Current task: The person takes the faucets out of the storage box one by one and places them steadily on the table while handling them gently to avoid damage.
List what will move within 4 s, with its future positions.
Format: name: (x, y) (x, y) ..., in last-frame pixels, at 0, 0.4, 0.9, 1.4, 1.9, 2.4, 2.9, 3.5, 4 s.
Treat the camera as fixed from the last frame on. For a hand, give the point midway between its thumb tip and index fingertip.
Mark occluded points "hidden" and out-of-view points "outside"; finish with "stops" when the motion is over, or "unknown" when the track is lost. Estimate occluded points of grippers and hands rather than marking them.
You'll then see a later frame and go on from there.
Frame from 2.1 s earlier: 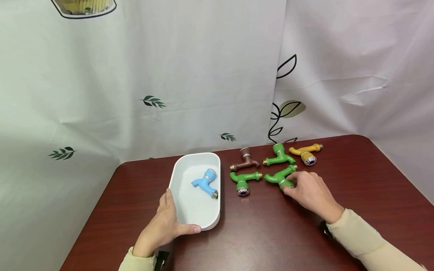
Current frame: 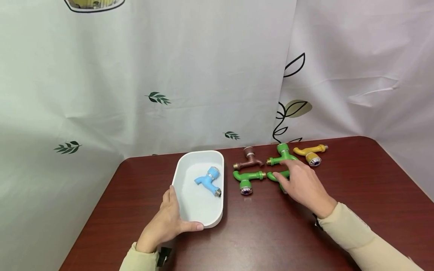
right hand: (277, 170) (267, 166) (248, 165) (232, 170) (219, 168) (209, 170) (206, 171) (205, 173) (206, 176)

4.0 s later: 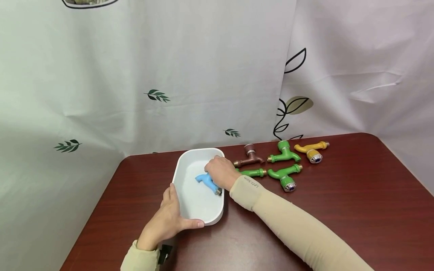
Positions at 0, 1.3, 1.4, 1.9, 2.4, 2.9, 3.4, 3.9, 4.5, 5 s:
light blue faucet: (208, 180) (204, 180) (204, 179) (202, 176) (203, 172) (206, 170) (218, 167) (232, 166) (245, 164) (263, 164)
right hand: (206, 174) (205, 176) (204, 174) (203, 171) (205, 172) (209, 171) (221, 170) (235, 170) (248, 169) (267, 171)

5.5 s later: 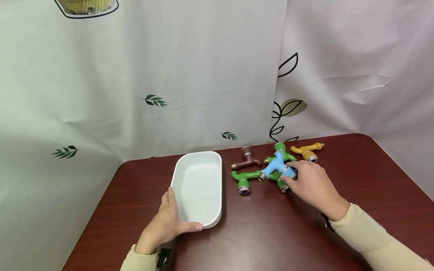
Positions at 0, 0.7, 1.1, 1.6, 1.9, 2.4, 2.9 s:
light blue faucet: (278, 165) (304, 164) (318, 163) (325, 168) (327, 170) stops
right hand: (283, 174) (311, 174) (324, 174) (333, 180) (335, 183) stops

